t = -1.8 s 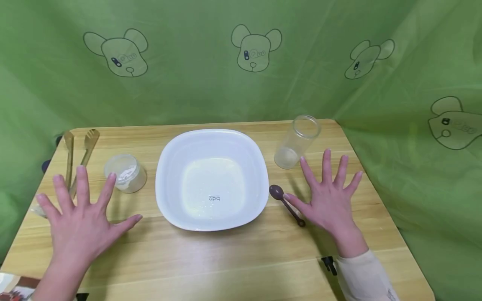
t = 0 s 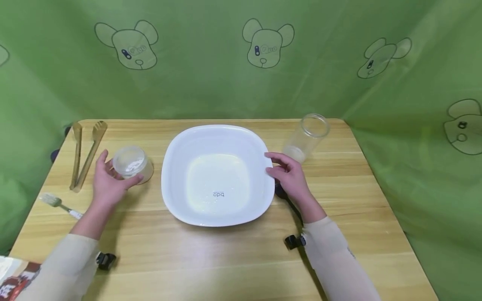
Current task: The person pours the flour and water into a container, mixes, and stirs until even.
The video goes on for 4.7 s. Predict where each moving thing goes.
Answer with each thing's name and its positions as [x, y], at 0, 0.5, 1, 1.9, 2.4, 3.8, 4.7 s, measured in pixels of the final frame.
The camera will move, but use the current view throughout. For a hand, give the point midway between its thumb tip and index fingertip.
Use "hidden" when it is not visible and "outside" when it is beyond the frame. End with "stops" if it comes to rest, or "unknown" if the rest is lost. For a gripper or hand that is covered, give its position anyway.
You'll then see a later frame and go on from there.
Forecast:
small clear plastic jar of flour: [133, 166] [133, 165] [133, 164] [137, 158] [150, 153] [184, 152] [194, 153]
left hand: [136, 162] [146, 164] [147, 163] [150, 159] [160, 153] [194, 150] [207, 152]

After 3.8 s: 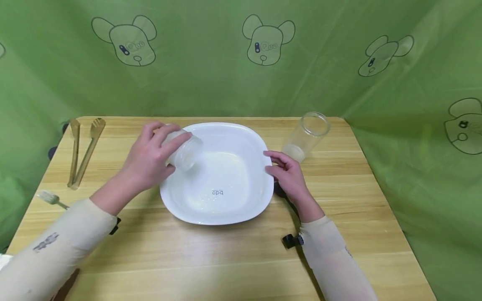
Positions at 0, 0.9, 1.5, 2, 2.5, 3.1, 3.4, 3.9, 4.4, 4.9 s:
small clear plastic jar of flour: [183, 150] [193, 151] [197, 153] [200, 153] [201, 152] stops
left hand: [193, 148] [206, 150] [209, 152] [212, 151] [214, 149] [216, 147] stops

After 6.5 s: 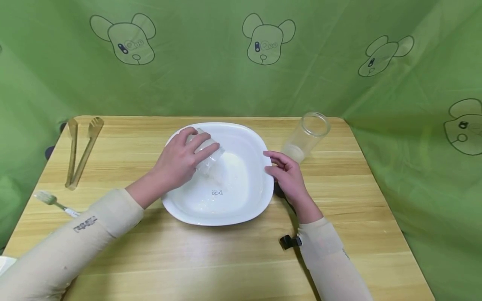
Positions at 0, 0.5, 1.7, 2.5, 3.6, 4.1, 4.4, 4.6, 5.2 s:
small clear plastic jar of flour: [205, 153] [204, 152] [173, 145] [131, 144] [132, 163] stops
left hand: [219, 149] [219, 149] [185, 146] [148, 148] [143, 164] [137, 163] [151, 174] [173, 180] [181, 170]

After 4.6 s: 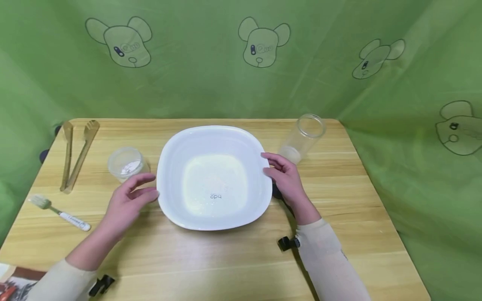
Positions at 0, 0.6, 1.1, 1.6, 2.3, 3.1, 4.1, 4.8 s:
tall clear glass jar: [301, 140] [301, 140] [301, 140] [301, 140] [300, 141] [298, 139] [282, 139] [275, 142]
left hand: [170, 182] [177, 172] stops
right hand: [274, 161] [275, 160] [305, 162] [320, 149] [310, 139] [308, 136] [295, 140] [292, 141]

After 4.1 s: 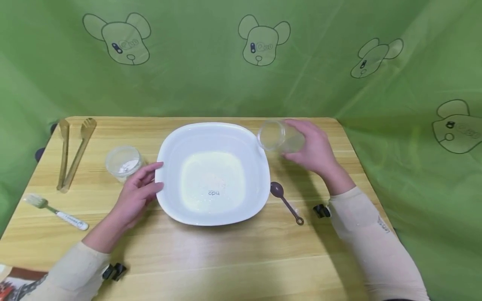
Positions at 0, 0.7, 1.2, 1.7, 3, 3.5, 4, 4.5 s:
tall clear glass jar: [282, 137] [275, 140] [274, 142] [274, 143] [272, 143] [271, 144] [278, 143] [291, 144]

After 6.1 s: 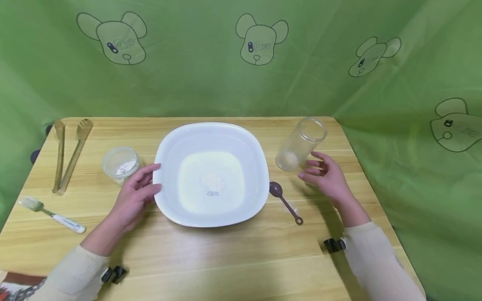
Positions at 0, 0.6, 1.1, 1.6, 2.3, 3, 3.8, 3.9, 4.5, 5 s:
dark brown plastic spoon: [284, 201] [284, 201] [284, 200] [284, 201] [286, 198] [291, 191] [295, 174] [292, 171] [252, 171] [236, 183]
right hand: [317, 162] [311, 199] [305, 210] [307, 214] [307, 207] [312, 199] [319, 184] [315, 181] [279, 173] [257, 180]

